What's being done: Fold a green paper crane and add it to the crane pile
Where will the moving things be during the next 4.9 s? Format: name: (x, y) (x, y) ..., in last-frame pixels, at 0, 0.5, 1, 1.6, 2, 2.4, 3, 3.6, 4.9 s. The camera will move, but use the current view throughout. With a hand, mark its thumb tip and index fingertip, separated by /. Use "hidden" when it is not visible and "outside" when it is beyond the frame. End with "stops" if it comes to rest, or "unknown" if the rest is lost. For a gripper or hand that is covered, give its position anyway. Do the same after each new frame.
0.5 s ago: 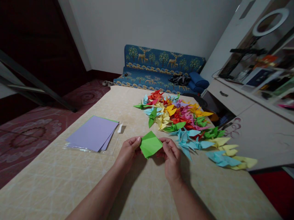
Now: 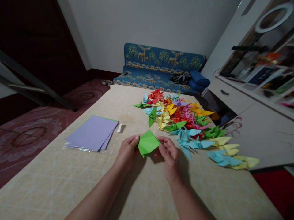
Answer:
partly folded green origami paper: (148, 142) (147, 144) (149, 153) (149, 147) (150, 149) (149, 151) (156, 148) (155, 148) (151, 147)
left hand: (143, 136)/(145, 137) (144, 138)/(142, 138) (153, 147)/(152, 149) (141, 139)/(142, 138) (139, 140)/(142, 142) (144, 144)/(145, 146) (154, 150)/(153, 149) (154, 149)/(152, 153) (149, 142)/(149, 143)
right hand: (159, 145)/(158, 139) (151, 150)/(154, 134) (156, 150)/(154, 142) (163, 144)/(158, 134) (160, 144)/(156, 136) (157, 147)/(159, 137) (159, 145)/(160, 140) (159, 145)/(161, 140) (157, 146)/(159, 145)

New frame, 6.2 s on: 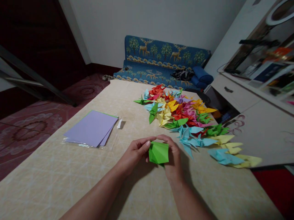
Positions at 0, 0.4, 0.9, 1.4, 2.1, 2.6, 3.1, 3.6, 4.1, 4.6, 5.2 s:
partly folded green origami paper: (158, 153) (158, 155) (158, 154) (159, 156) (159, 158) (157, 160) (157, 159) (158, 158) (158, 157) (156, 159) (155, 155)
left hand: (153, 142)/(158, 140) (153, 143)/(158, 140) (155, 144)/(161, 144) (155, 146)/(160, 142) (156, 149)/(161, 146) (157, 149)/(161, 149) (157, 149)/(161, 153) (159, 150)/(163, 152) (158, 149)/(163, 147) (154, 148)/(160, 147) (151, 146)/(156, 142)
right hand: (159, 146)/(158, 138) (156, 150)/(151, 145) (156, 148)/(154, 144) (159, 148)/(156, 146) (159, 150)/(155, 148) (157, 150)/(154, 148) (155, 148)/(154, 149) (156, 150)/(155, 146) (156, 149)/(156, 148) (156, 150)/(155, 146) (155, 150)/(155, 143)

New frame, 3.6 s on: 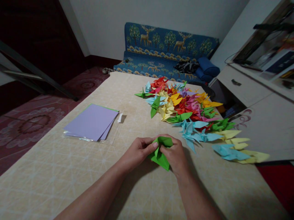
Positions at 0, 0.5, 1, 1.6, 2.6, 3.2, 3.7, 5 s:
partly folded green origami paper: (160, 153) (159, 152) (158, 153) (157, 150) (158, 155) (159, 154) (159, 157) (152, 132)
left hand: (161, 144)/(165, 147) (160, 144)/(165, 142) (156, 143)/(162, 141) (153, 140)/(158, 137) (157, 141)/(152, 153) (157, 143)/(151, 154) (158, 144)/(152, 155) (149, 132)/(150, 130)
right hand: (158, 145)/(157, 141) (158, 143)/(158, 142) (157, 145)/(157, 141) (157, 144)/(156, 138) (160, 139)/(163, 145) (162, 140)/(160, 137) (157, 140)/(158, 142) (154, 141)/(155, 138)

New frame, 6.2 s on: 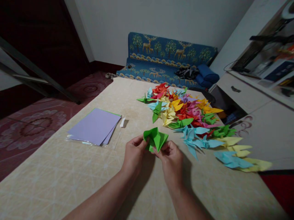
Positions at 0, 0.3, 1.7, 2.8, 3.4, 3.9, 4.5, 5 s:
partly folded green origami paper: (155, 139) (153, 143) (149, 153) (152, 151) (152, 154) (153, 158) (154, 153) (156, 156)
left hand: (152, 137)/(151, 135) (151, 138)/(150, 136) (159, 147)/(153, 146) (156, 142)/(153, 150) (159, 147)/(154, 153) (161, 150)/(156, 156) (158, 145)/(156, 148) (160, 151)/(157, 148)
right hand: (154, 147)/(160, 148) (168, 143)/(169, 140) (158, 146)/(158, 146) (159, 143)/(159, 147) (159, 144)/(159, 149) (161, 143)/(161, 147) (164, 141)/(165, 144) (162, 142)/(162, 145)

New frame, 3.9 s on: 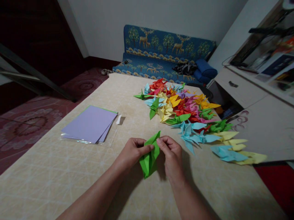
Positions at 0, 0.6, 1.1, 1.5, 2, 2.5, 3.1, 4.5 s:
partly folded green origami paper: (150, 154) (151, 149) (153, 152) (153, 149) (149, 150) (148, 152) (148, 151) (148, 149)
left hand: (158, 146)/(153, 152) (155, 141)/(153, 144) (157, 147)/(154, 144) (155, 145)/(156, 143) (157, 145)/(154, 145) (156, 144)/(152, 145) (156, 145)/(150, 146) (156, 145)/(153, 144)
right hand: (158, 139)/(158, 143) (160, 137)/(162, 141) (159, 138)/(159, 142) (157, 140)/(158, 141) (155, 141)/(155, 143) stops

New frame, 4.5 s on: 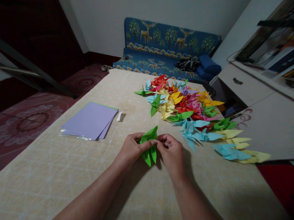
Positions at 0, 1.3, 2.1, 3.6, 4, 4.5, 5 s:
partly folded green origami paper: (149, 146) (146, 137) (150, 151) (151, 157) (152, 159) (152, 162) (153, 164)
left hand: (157, 142)/(154, 141) (149, 132)/(147, 132) (158, 149)/(154, 149) (159, 157)/(157, 156) (159, 160)/(158, 158) (159, 162)/(158, 161) (158, 162)/(157, 162)
right hand: (155, 140)/(157, 141) (150, 141)/(156, 139) (152, 143)/(153, 143) (156, 139)/(156, 142) (160, 136)/(159, 139) (161, 137)/(161, 142) (155, 139)/(162, 150)

